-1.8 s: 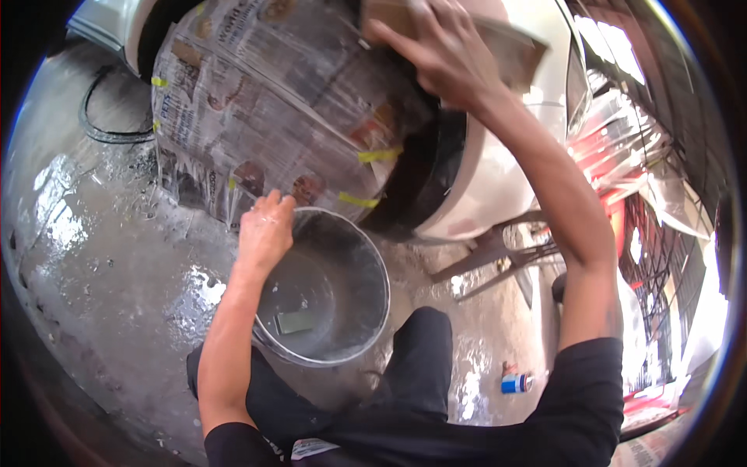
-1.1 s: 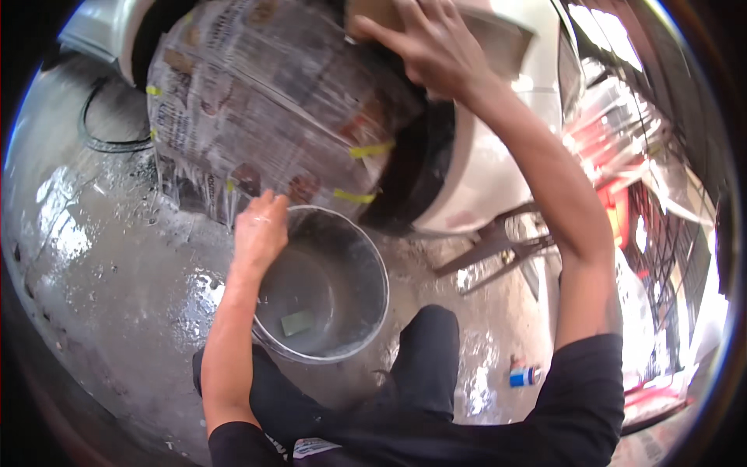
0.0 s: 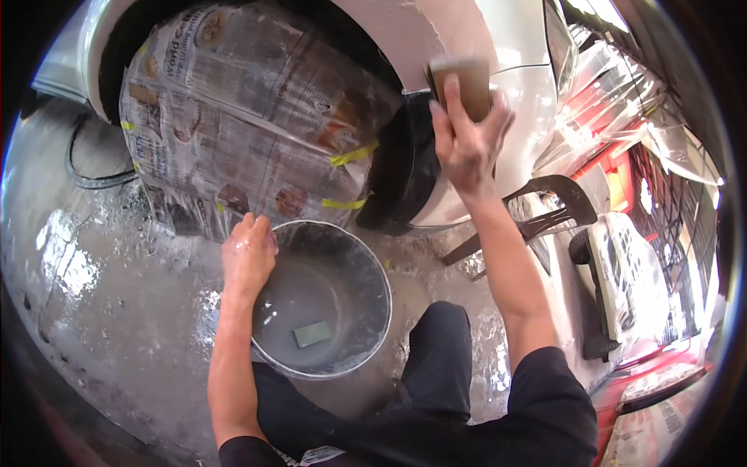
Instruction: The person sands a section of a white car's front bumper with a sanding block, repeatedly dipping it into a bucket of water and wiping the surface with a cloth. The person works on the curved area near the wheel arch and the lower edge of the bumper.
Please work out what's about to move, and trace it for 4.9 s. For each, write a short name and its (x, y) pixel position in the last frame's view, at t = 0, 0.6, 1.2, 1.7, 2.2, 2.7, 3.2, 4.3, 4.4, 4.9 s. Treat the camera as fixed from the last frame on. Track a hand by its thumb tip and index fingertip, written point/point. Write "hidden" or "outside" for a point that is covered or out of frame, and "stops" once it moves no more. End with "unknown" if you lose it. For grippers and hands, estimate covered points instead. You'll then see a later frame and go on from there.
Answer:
long brown sanding block: (467, 114) (467, 127) (467, 121) (468, 105) (461, 95) (466, 137) (461, 143) (466, 149) (466, 142) (464, 123)
right hand: (432, 108)/(442, 78) (432, 114)/(442, 83) (435, 110)/(442, 81) (436, 108)/(442, 77) (432, 99)/(440, 68) (438, 127)/(449, 99) (434, 136)/(446, 110) (438, 128)/(446, 103) (435, 126)/(444, 99) (437, 121)/(447, 92)

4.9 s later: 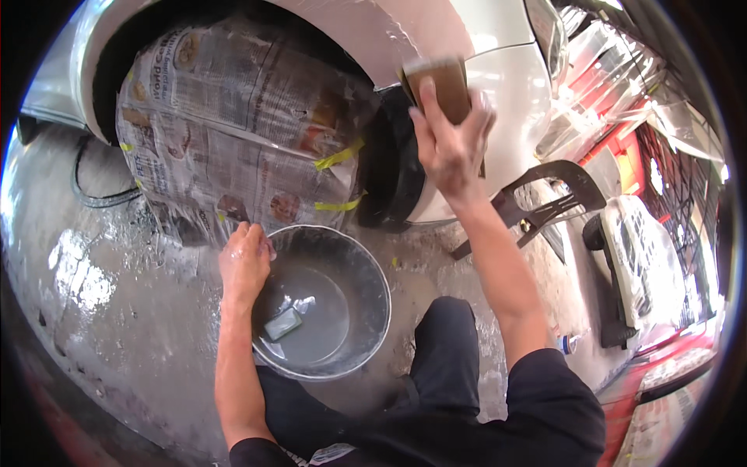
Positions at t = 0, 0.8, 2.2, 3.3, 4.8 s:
long brown sanding block: (446, 114) (444, 102) (445, 110) (450, 140) (423, 54)
right hand: (419, 115)/(423, 85) (411, 99)/(414, 66) (419, 111)/(422, 82) (418, 124)/(423, 96) (400, 72)/(395, 35)

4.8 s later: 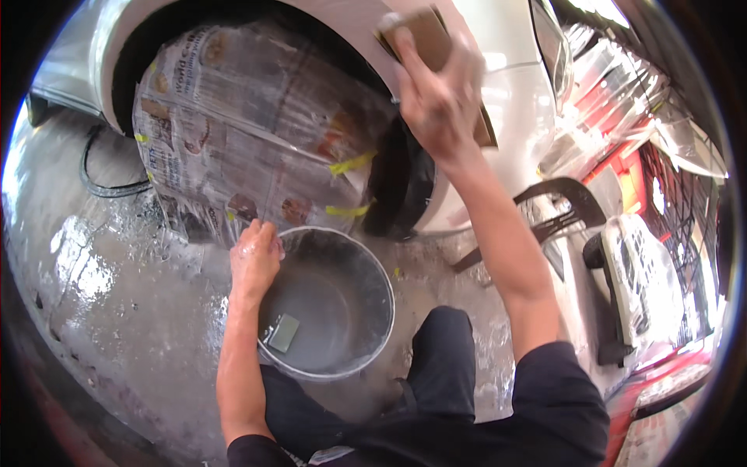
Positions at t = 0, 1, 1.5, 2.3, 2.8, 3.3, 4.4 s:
long brown sanding block: (435, 72) (446, 78) (484, 83) (477, 84) (435, 69) (373, 306) (392, 294)
pink cloth: (278, 246) hidden hidden hidden (280, 247) (257, 210) (286, 299)
left hand: (274, 245)/(271, 244) (276, 244)/(272, 243) (276, 242)/(273, 238) (275, 243)/(272, 239) (274, 240)/(271, 238) (259, 199)/(252, 185) (293, 307)/(292, 302)
right hand: (413, 87)/(411, 53) (431, 92)/(391, 73) (466, 91)/(415, 84) (466, 88)/(415, 82) (416, 84)/(376, 74) (356, 277)/(345, 249) (390, 263)/(367, 268)

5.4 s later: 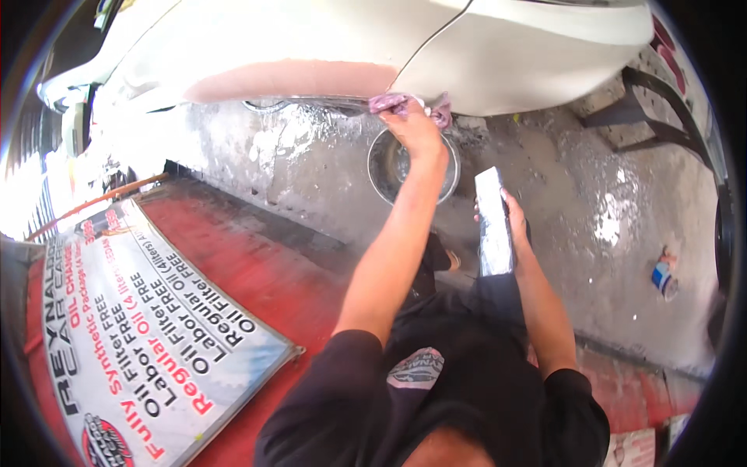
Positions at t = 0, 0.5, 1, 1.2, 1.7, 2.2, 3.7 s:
long brown sanding block: (494, 222) (444, 186) (350, 141) (327, 104) (312, 83) (327, 76) (288, 86)
pink cloth: (409, 109) (402, 99) outside outside outside outside outside
left hand: (412, 99)/(392, 93) (416, 108)/(405, 98) outside outside outside outside outside
right hand: (502, 191)/(481, 195) (471, 152)/(477, 135) (371, 129)/(398, 138) (348, 95)/(379, 107) (343, 80)/(372, 92) (346, 76)/(374, 90) (317, 74)/(358, 92)

